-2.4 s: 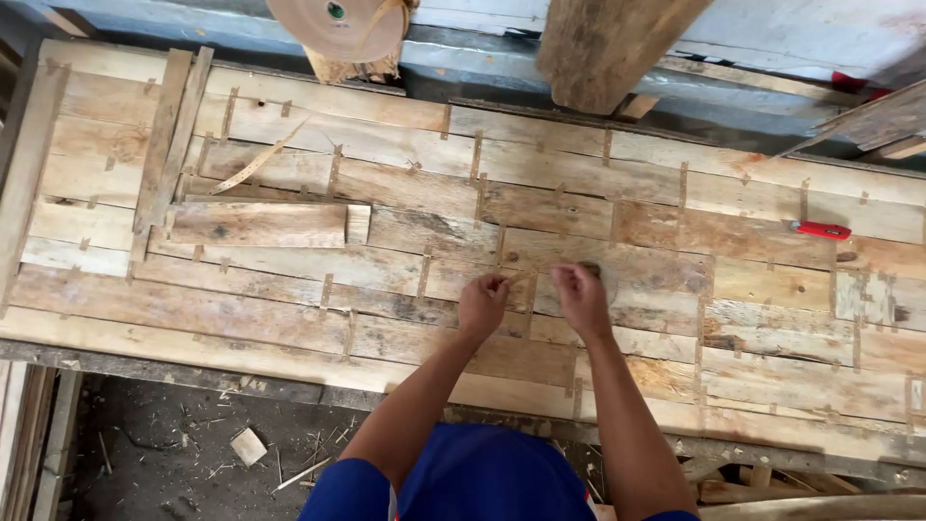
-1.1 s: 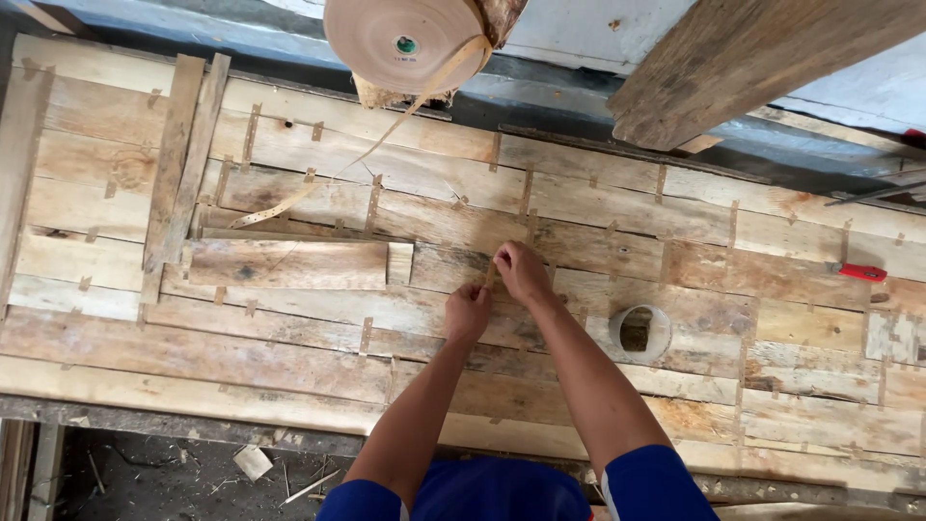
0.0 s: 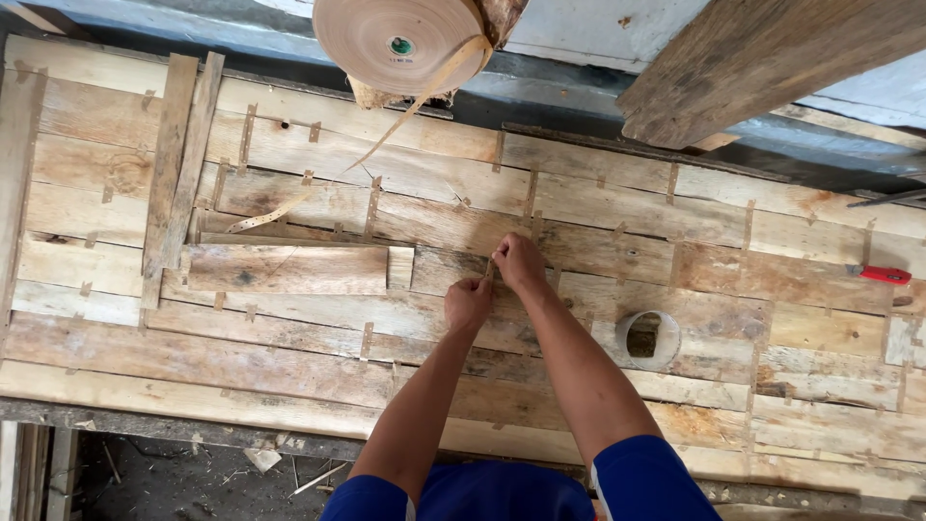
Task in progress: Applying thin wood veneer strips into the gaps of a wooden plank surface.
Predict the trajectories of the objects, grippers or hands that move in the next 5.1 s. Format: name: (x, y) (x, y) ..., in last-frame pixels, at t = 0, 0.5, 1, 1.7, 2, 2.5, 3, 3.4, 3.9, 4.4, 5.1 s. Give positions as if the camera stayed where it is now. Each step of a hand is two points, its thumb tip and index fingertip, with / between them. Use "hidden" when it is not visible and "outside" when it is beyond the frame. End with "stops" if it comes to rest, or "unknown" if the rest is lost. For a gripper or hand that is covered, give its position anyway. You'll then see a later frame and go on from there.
short piece of brown paper tape: (489, 269) (489, 269) (486, 273) (490, 277) (486, 281) (482, 281) (477, 285) (476, 285) (496, 322) (517, 344) (631, 342)
left hand: (488, 280)/(484, 289) (487, 281)/(483, 290) (487, 280)/(483, 290) (501, 282)/(497, 285) (512, 302)/(502, 306) (483, 293)/(481, 294) (477, 291)/(475, 293) (474, 300)/(473, 299) (488, 331)/(486, 328) (507, 345)/(504, 345) (618, 339)/(615, 328)
right hand: (493, 253)/(503, 252) (490, 253)/(506, 247) (484, 264)/(506, 248) (483, 263)/(505, 246) (482, 261)/(504, 243) (482, 260)/(507, 245) (489, 245)/(506, 241) (485, 282)/(482, 274) (502, 323)/(506, 323) (528, 344)/(531, 348) (647, 342)/(645, 345)

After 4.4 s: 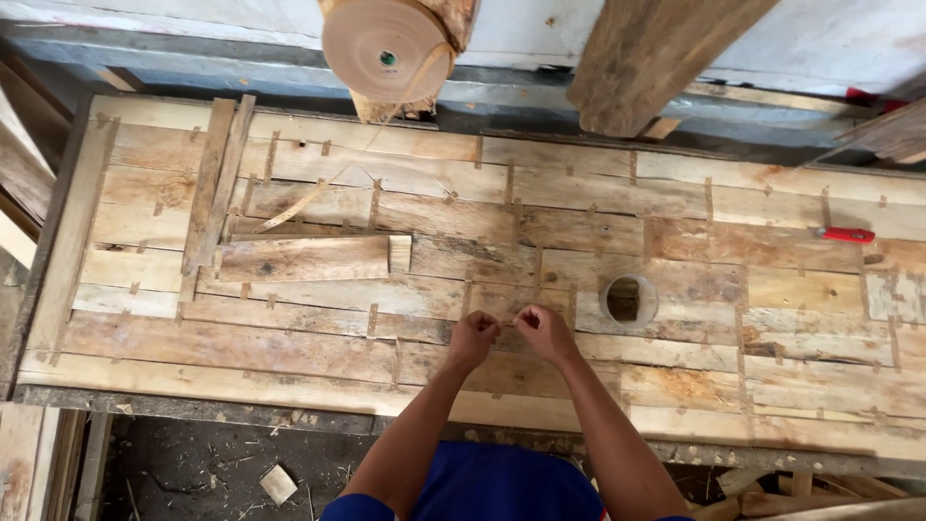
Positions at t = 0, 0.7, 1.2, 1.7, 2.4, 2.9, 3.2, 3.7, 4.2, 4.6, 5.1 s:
short piece of brown paper tape: (506, 323) (613, 314) (625, 314) (622, 312) (623, 312) (612, 310) (608, 303) (535, 275) (423, 253) (375, 232) (358, 210)
left hand: (497, 324)/(496, 326) (599, 312)/(596, 303) (605, 313)/(607, 302) (607, 316)/(607, 299) (611, 315)/(610, 300) (598, 313)/(597, 301) (599, 302)/(597, 294) (509, 275)/(507, 273) (408, 258)/(409, 255) (362, 236)/(363, 233) (343, 213)/(339, 210)
right hand: (515, 320)/(519, 325) (627, 312)/(627, 318) (638, 312)/(653, 310) (625, 305)/(644, 307) (616, 307)/(638, 304) (612, 305)/(630, 308) (614, 305)/(630, 305) (579, 279)/(579, 275) (434, 255)/(439, 252) (385, 230)/(392, 234) (368, 207)/(375, 211)

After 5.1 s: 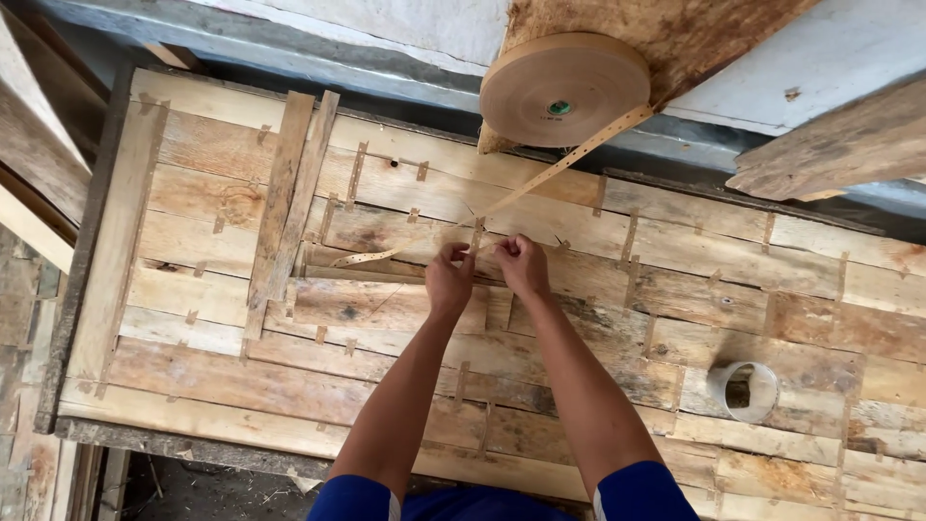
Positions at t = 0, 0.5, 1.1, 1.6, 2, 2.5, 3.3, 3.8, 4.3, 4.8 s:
left hand: (472, 253)/(465, 247) (464, 237)/(456, 236) (465, 235)/(459, 237) (467, 238)/(460, 236) (466, 239)/(459, 238) (465, 240)/(459, 240) (487, 265)/(472, 227) (487, 269)/(465, 231) (484, 266)/(461, 230) (483, 258)/(460, 227)
right hand: (495, 247)/(501, 250) (486, 233)/(493, 235) (484, 232)/(492, 233) (485, 231)/(491, 234) (485, 231)/(490, 232) (483, 225)/(499, 228) (483, 223)/(499, 224) (477, 225)/(501, 223) (485, 219)/(504, 221) (486, 219)/(501, 221)

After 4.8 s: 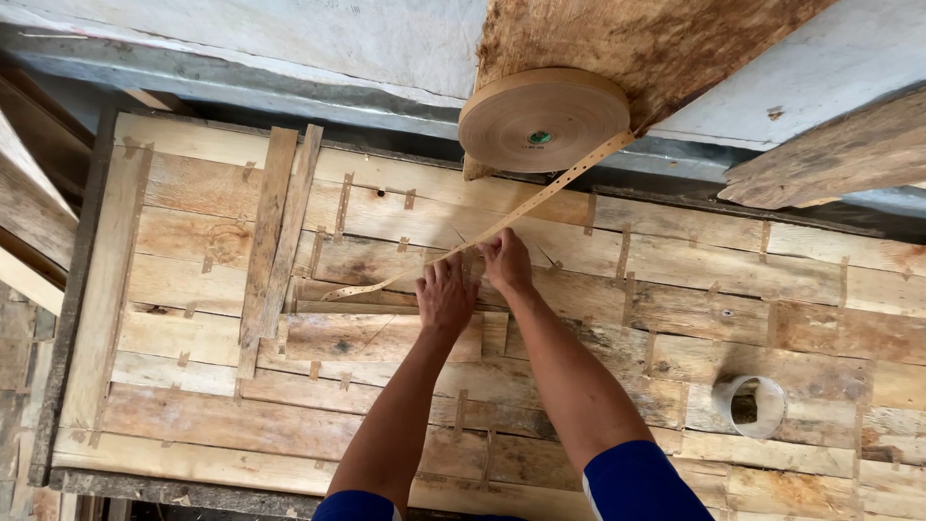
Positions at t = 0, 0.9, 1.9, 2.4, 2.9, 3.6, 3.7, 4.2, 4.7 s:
left hand: (477, 284)/(452, 253) (458, 273)/(463, 254) (450, 272)/(444, 263) (447, 270)/(440, 266) (443, 272)/(438, 265) (433, 305)/(432, 286) (427, 321)/(427, 295) (426, 327)/(422, 302) (424, 336)/(417, 311)
right hand: (478, 244)/(493, 245) (485, 242)/(498, 245) (437, 220)/(438, 191) (467, 199)/(457, 186) (432, 220)/(425, 191) (430, 219)/(420, 193) (440, 229)/(432, 207) (432, 341)/(434, 308) (436, 349)/(434, 313)

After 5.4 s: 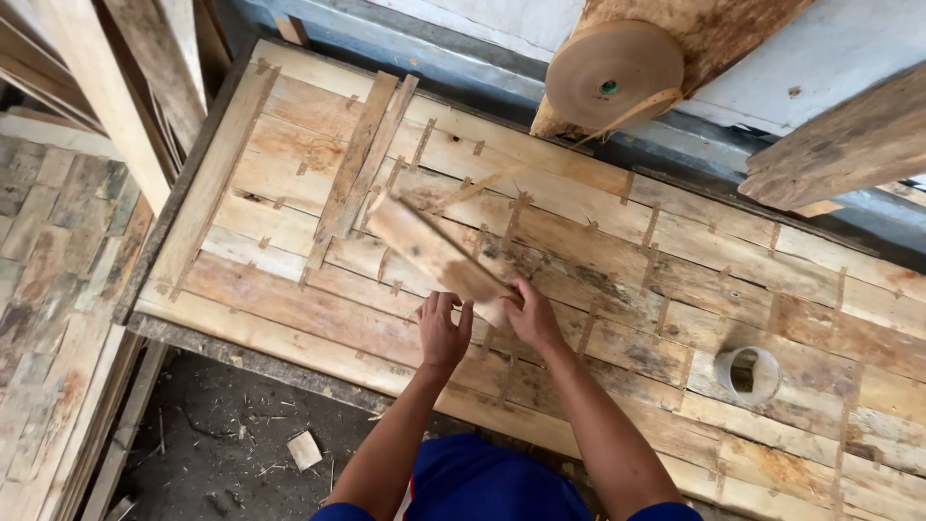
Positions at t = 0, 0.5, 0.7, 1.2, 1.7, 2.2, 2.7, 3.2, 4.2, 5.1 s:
stack of short wood veneer strips: (438, 253) (470, 270) (462, 269) (388, 215) (365, 179) (362, 187) stops
long perforated paper tape on a roll: (528, 165) (528, 165) (528, 165) (528, 165) (528, 165) (524, 176) (575, 214) (555, 208) (593, 214) (591, 225)
left hand: (470, 302)/(458, 303) (476, 319)/(467, 312) (464, 315)/(457, 308) (374, 252)/(371, 243) (341, 208)/(342, 202) (419, 228)/(417, 219) (445, 273)/(448, 267) (452, 283)/(449, 292) (501, 282)/(504, 279) (470, 268)/(475, 260)
right hand: (501, 300)/(508, 293) (500, 315)/(499, 309) (488, 311)/(486, 306) (395, 263)/(406, 257) (360, 233)/(370, 224) (456, 246)/(448, 260) (471, 257)/(469, 256) (479, 278)/(476, 285) (509, 284)/(510, 281) (512, 277)/(512, 284)

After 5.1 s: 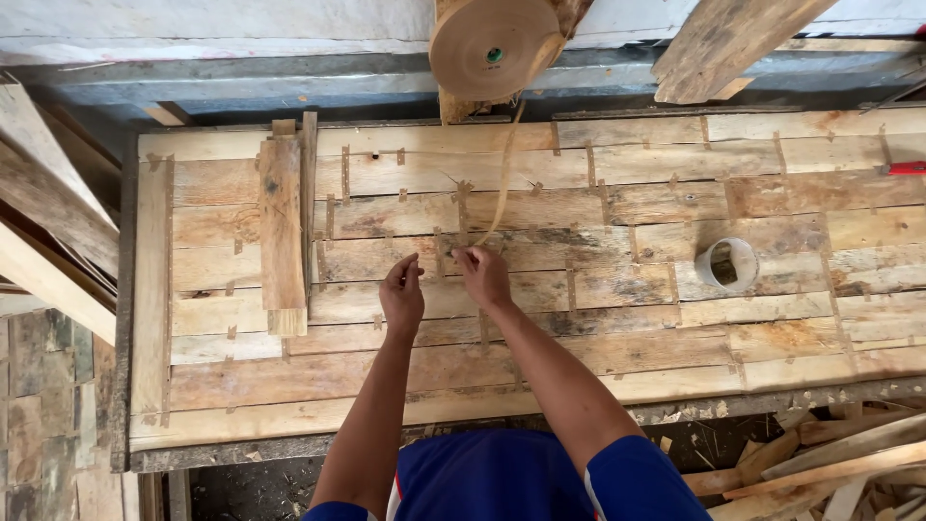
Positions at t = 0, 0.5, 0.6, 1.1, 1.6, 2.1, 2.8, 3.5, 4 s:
long perforated paper tape on a roll: (505, 174) (479, 193) stops
short piece of brown paper tape: (421, 266) (418, 287) (422, 293) (459, 316) (535, 350) (569, 339) (547, 330) (557, 313) (622, 315)
left hand: (414, 263)/(415, 254) (420, 283)/(423, 274) (425, 292)/(426, 276) (455, 317)/(459, 299) (529, 352)/(528, 353) (556, 350)/(554, 351) (541, 331)/(539, 333) (543, 324)/(544, 320) (615, 315)/(611, 325)
right hand: (456, 254)/(459, 260) (468, 266)/(467, 256) (468, 272)/(473, 251) (463, 323)/(461, 310) (550, 344)/(548, 342) (594, 344)/(586, 326) (558, 331)/(557, 314) (572, 305)/(572, 288) (634, 302)/(624, 301)

